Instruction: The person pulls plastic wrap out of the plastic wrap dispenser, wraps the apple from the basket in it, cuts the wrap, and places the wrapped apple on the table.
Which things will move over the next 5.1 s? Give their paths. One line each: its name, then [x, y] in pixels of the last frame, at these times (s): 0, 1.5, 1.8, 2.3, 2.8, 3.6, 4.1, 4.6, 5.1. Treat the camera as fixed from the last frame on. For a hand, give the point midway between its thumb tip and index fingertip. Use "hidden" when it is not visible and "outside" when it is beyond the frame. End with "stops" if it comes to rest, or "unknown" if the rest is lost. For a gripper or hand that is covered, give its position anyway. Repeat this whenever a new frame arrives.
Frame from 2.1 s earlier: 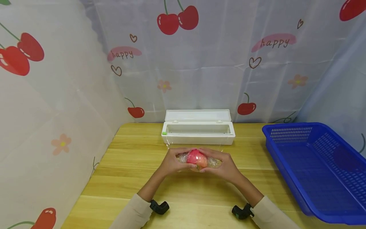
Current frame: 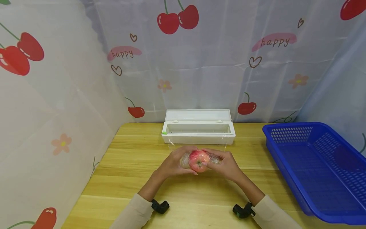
left hand: [198, 162] [198, 160] [198, 158] [197, 157] [195, 157] [195, 158] [195, 158] [195, 156] [193, 152]

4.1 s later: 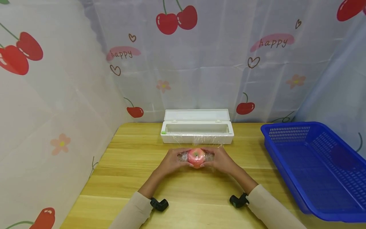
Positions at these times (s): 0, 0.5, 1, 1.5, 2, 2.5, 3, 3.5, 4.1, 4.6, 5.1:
clear plastic wrap sheet: [196, 153] [196, 152] [195, 151] [185, 154] stops
left hand: [194, 158] [194, 155] [192, 152] [172, 136] [168, 131] stops
right hand: [201, 158] [202, 155] [202, 154] [204, 152] [198, 137] [182, 133] [171, 131] [167, 133] [166, 132] [170, 133] [173, 134]

